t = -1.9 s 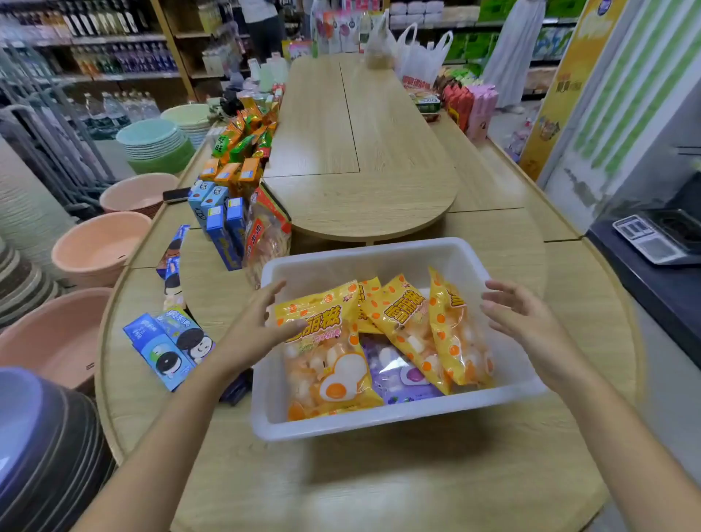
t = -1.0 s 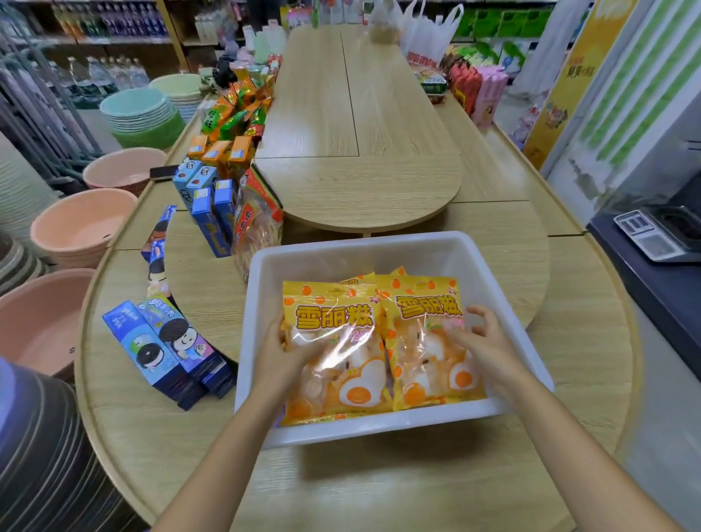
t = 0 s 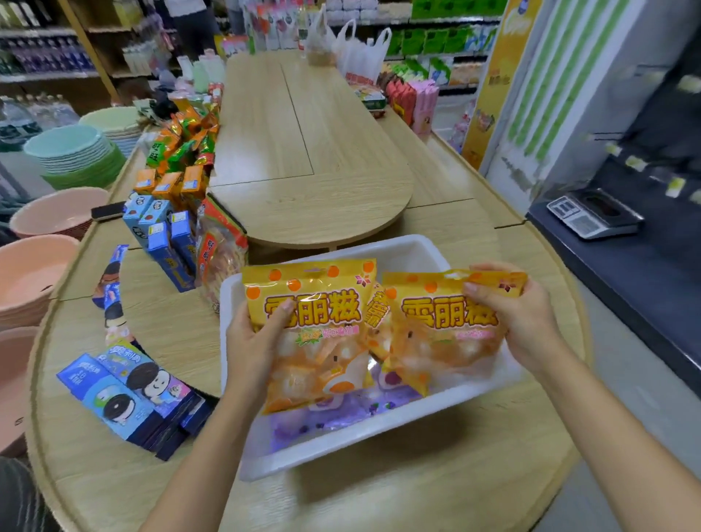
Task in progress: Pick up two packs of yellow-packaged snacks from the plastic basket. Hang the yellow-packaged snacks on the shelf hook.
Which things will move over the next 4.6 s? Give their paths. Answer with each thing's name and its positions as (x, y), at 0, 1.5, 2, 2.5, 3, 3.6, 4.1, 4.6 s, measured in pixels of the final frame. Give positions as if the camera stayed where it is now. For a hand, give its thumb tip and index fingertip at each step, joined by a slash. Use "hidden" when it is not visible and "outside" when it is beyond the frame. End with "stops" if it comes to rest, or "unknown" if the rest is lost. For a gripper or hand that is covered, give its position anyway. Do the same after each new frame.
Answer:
yellow marshmallow snack pack: (314, 332) outside outside outside outside outside outside outside
yellow marshmallow snack pack: (447, 329) outside outside outside outside outside outside outside
left hand: (289, 298)/(288, 288) outside outside outside outside outside outside outside
right hand: (470, 289)/(479, 268) outside outside outside outside outside outside outside

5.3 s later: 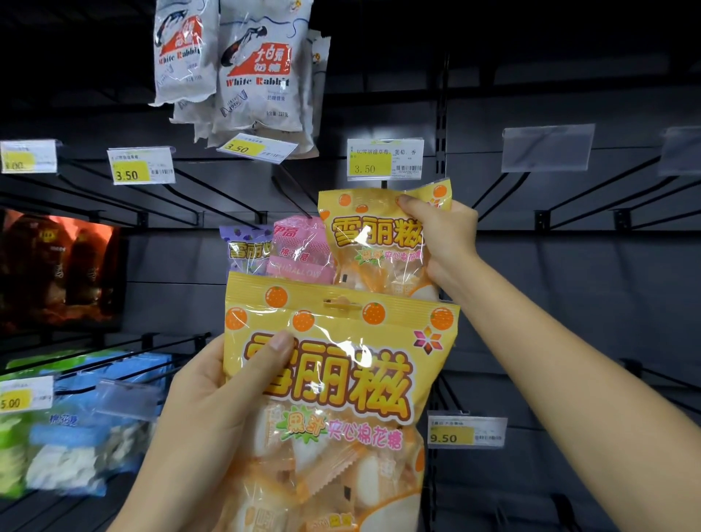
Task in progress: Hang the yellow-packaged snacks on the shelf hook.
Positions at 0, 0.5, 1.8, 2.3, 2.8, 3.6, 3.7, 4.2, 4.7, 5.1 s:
yellow marshmallow snack pack: (331, 419) (341, 321) (328, 277) (322, 282) (351, 292) (373, 277) (377, 272) (378, 252) (376, 262) (380, 262)
yellow marshmallow snack pack: (383, 255) (410, 217) (413, 253) (408, 262) (413, 231) hidden hidden hidden hidden hidden
left hand: (295, 352)/(291, 344) (337, 251)/(346, 243) (321, 224)/(340, 193) (313, 228)/(335, 199) (348, 248)/(350, 225) (344, 210)/(351, 219) (344, 200)/(352, 207) (341, 178)/(347, 190) (348, 208)/(333, 200) (376, 289)/(344, 227)
right hand: (395, 205)/(407, 208) (406, 194)/(412, 197) (409, 178)/(398, 172) (399, 186)/(401, 178) (401, 203)/(415, 197) (406, 212)/(416, 205) (408, 199)/(419, 191) (402, 172)/(415, 165) (410, 198)/(428, 190) (406, 274)/(433, 231)

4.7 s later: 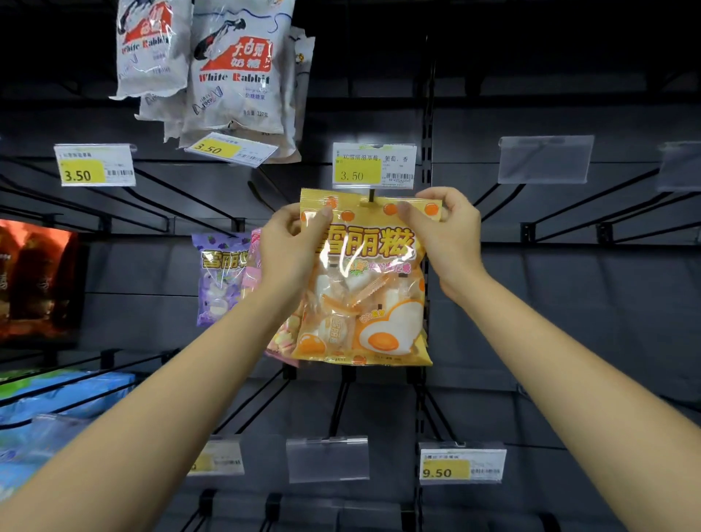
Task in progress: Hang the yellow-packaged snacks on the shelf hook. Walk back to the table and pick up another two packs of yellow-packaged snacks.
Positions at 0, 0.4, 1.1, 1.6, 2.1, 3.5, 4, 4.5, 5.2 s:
yellow marshmallow snack pack: (364, 277) (368, 278) (355, 299) hidden hidden hidden hidden hidden hidden
left hand: (333, 218)/(316, 208) (363, 306)/(328, 237) (284, 418)/(291, 412) outside unknown
right hand: (400, 209)/(419, 200) (396, 291)/(425, 244) (373, 399)/(364, 396) outside unknown

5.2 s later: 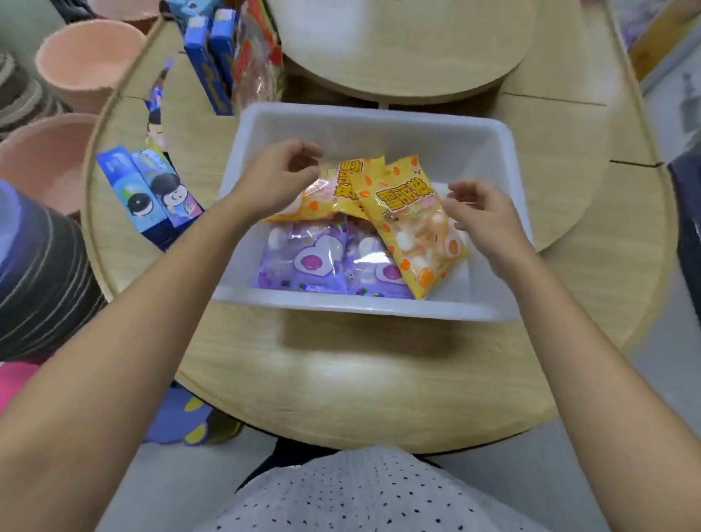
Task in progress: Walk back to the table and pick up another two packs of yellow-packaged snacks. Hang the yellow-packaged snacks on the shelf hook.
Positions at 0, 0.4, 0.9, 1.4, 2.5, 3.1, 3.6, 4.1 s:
yellow marshmallow snack pack: (326, 192) (326, 192) (317, 195) (310, 163) (485, 324) outside outside outside
yellow marshmallow snack pack: (414, 225) (414, 225) (418, 213) (449, 185) (656, 517) outside outside outside
left hand: (320, 167)/(321, 150) (340, 177)/(341, 149) (335, 183)/(333, 167) (321, 153)/(332, 144) (485, 314)/(504, 300) outside outside outside
right hand: (441, 201)/(445, 186) (417, 196)/(434, 178) (421, 188)/(426, 171) (472, 168)/(473, 143) outside outside outside outside

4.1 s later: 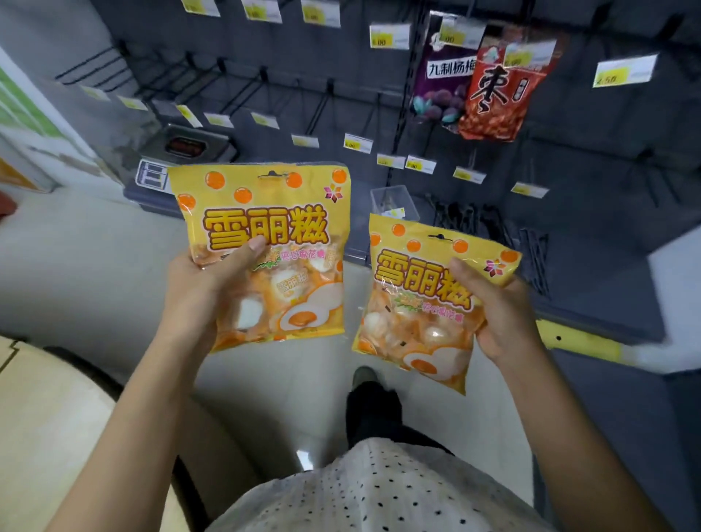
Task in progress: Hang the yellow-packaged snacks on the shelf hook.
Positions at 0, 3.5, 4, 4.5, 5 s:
yellow marshmallow snack pack: (268, 255) hidden outside outside outside
yellow marshmallow snack pack: (429, 302) hidden outside outside hidden

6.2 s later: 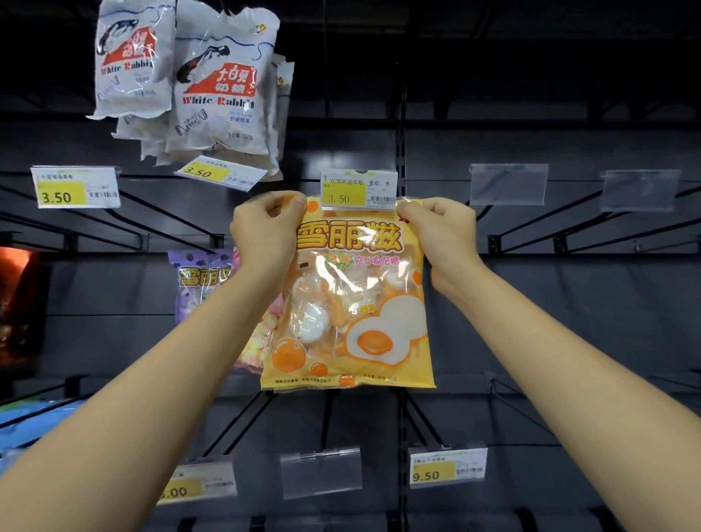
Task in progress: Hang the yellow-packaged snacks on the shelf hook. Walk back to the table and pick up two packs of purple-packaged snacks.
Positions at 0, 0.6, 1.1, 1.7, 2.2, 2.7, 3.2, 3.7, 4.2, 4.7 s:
left hand: (300, 198)/(305, 198) (338, 294)/(299, 240) (311, 295)/(294, 263) outside unknown
right hand: (401, 217)/(404, 228) (387, 278)/(413, 242) (416, 291)/(420, 275) outside unknown

